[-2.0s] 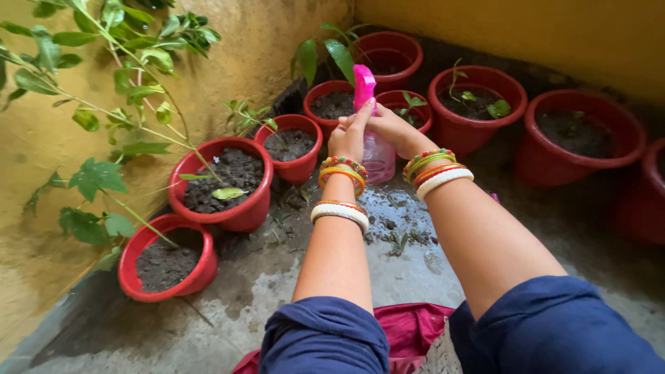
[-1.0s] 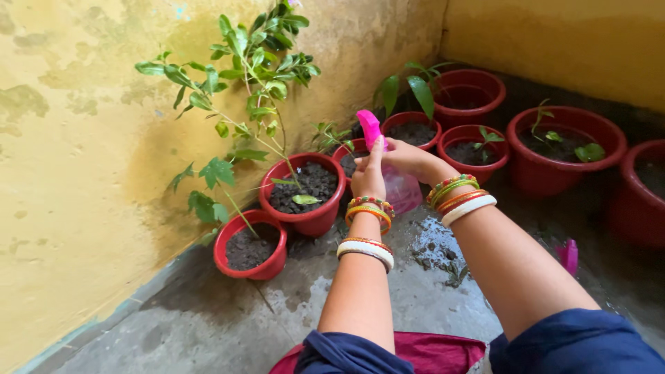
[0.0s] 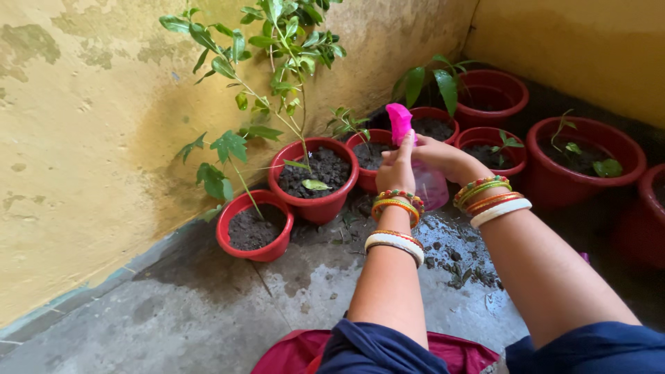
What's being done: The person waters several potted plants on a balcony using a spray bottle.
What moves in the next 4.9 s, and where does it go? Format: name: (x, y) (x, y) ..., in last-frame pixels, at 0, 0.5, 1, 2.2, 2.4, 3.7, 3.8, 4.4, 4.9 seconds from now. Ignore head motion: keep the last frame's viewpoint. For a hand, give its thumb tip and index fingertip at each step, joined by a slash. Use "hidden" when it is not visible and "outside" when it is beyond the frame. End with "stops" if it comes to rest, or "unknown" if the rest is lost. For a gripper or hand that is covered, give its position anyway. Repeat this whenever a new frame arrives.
large pink spray bottle: (419, 163) (418, 161) (416, 162) (417, 162) (418, 162) (384, 131) (385, 129) (370, 143) (356, 166)
left hand: (408, 134)/(402, 157) (408, 131)/(405, 153) (407, 132)/(404, 154) (408, 132)/(404, 153) (408, 132)/(403, 154) (376, 100)/(373, 115) (377, 97)/(371, 113) (359, 106)/(361, 128) (343, 129)/(347, 147)
right hand: (395, 152)/(392, 145) (393, 152)/(392, 152) (395, 151)/(389, 152) (392, 151)/(391, 147) (392, 151)/(390, 150) (364, 120)/(356, 107) (363, 117)/(355, 103) (346, 122)/(342, 105) (330, 141)/(334, 126)

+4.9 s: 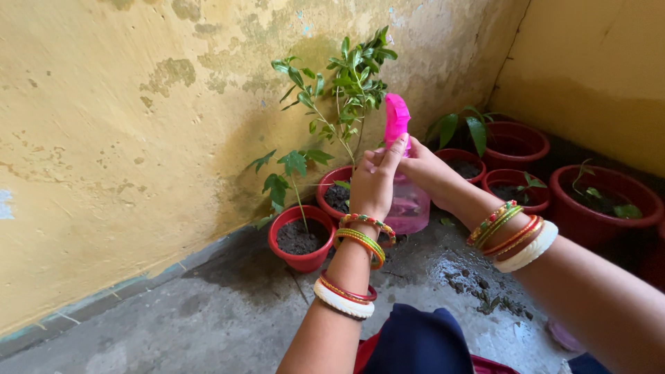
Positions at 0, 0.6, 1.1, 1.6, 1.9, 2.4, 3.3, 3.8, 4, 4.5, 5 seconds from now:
large pink spray bottle: (402, 175) (382, 198) (350, 233) (346, 238) (343, 240) (344, 241) (389, 190) (426, 166) (428, 168) (431, 171) (452, 169)
left hand: (399, 140)/(397, 159) (373, 169)/(368, 178) (334, 204)/(344, 212) (329, 211)/(341, 215) (325, 214)/(336, 217) (327, 214)/(338, 217) (383, 162)/(386, 166) (426, 134)/(419, 153) (428, 136)/(422, 157) (427, 137)/(424, 155) (451, 136)/(447, 162)
right hand: (382, 154)/(384, 144) (361, 188)/(360, 171) (324, 220)/(325, 211) (317, 231)/(321, 218) (314, 232)/(318, 222) (315, 232)/(320, 221) (370, 181)/(372, 162) (408, 150)/(404, 143) (410, 153)/(406, 141) (412, 155)/(409, 142) (433, 150)/(432, 141)

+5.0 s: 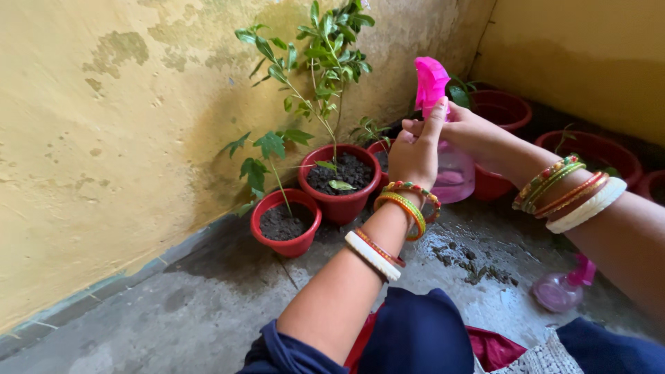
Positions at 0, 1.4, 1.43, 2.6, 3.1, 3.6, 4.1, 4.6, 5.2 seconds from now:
large pink spray bottle: (442, 142) (452, 169) (452, 169) (504, 135) (517, 140) (543, 139) (617, 143) (643, 207) (628, 219)
left hand: (439, 105)/(436, 135) (443, 136)/(443, 166) (443, 136)/(443, 166) (506, 101)/(496, 132) (522, 105)/(511, 136) (553, 103)/(535, 140) (637, 100)/(602, 136) (650, 168)/(626, 190) (630, 183)/(616, 198)
right hand: (420, 123)/(418, 113) (422, 155)/(428, 148) (422, 154)/(428, 147) (480, 112)/(483, 116) (496, 117)/(501, 118) (523, 116)/(524, 114) (593, 117)/(596, 114) (612, 182)/(610, 176) (600, 196)/(597, 191)

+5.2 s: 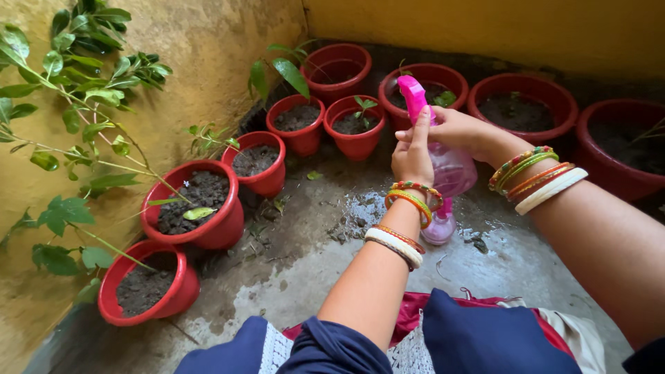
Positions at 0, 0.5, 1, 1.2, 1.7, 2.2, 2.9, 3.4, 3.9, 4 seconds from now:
large pink spray bottle: (436, 143) (441, 144) (474, 136) (493, 134) (513, 124) (508, 126) (509, 133) (528, 139) (574, 150) (576, 153)
left hand: (422, 112)/(426, 126) (426, 112)/(431, 126) (467, 101)/(467, 123) (488, 98)/(488, 120) (513, 89)/(507, 110) (505, 91)/(502, 111) (504, 100)/(503, 115) (524, 108)/(530, 112) (580, 116)/(574, 133) (585, 118)/(581, 134)
right hand: (405, 134)/(411, 124) (411, 133)/(414, 126) (444, 122)/(450, 115) (464, 118)/(469, 112) (487, 106)/(492, 102) (479, 111)/(483, 106) (481, 119)/(482, 110) (502, 119)/(512, 109) (556, 123)/(563, 116) (558, 128)/(563, 123)

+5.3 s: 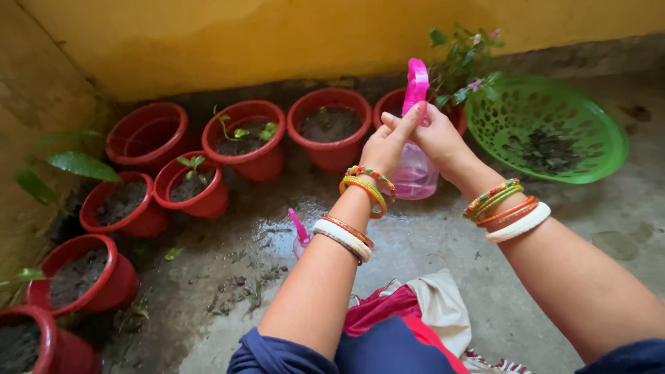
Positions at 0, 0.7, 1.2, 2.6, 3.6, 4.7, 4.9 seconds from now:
large pink spray bottle: (415, 140) (494, 118) (513, 120) (536, 120) (531, 120) (495, 119) (477, 123)
left hand: (414, 113)/(414, 125) (514, 90)/(481, 102) (536, 93)/(502, 101) (560, 94)/(500, 106) (555, 90)/(497, 106) (523, 108)/(497, 106) (496, 152)/(486, 116)
right hand: (391, 118)/(401, 117) (469, 90)/(476, 96) (490, 91)/(497, 90) (514, 91)/(519, 96) (508, 90)/(507, 98) (483, 88)/(483, 95) (466, 91)/(466, 96)

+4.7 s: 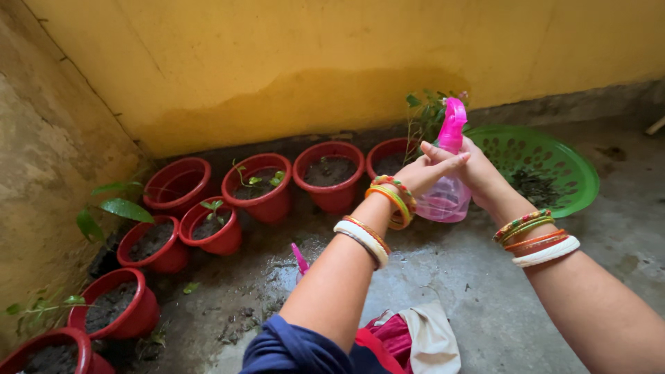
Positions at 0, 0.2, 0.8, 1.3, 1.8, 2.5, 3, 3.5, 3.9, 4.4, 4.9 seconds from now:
large pink spray bottle: (446, 169) (431, 173) (373, 187) (358, 204) (350, 207) (345, 207) (348, 204) (347, 202) (348, 203) (330, 203) (296, 205)
left hand: (463, 160)/(454, 157) (445, 197)/(443, 166) (388, 223)/(366, 172) (378, 231)/(352, 201) (368, 230)/(345, 207) (363, 230)/(341, 206) (366, 226)/(344, 203) (366, 226)/(344, 200) (366, 227)/(343, 201) (352, 229)/(327, 201) (320, 222)/(294, 205)
right hand: (429, 145)/(433, 150) (418, 148)/(422, 150) (351, 171)/(362, 159) (335, 190)/(343, 188) (327, 193)/(334, 193) (321, 192)/(327, 192) (323, 189)/(331, 187) (323, 188)/(331, 187) (324, 189)/(332, 187) (306, 202)/(315, 187) (272, 206)/(278, 192)

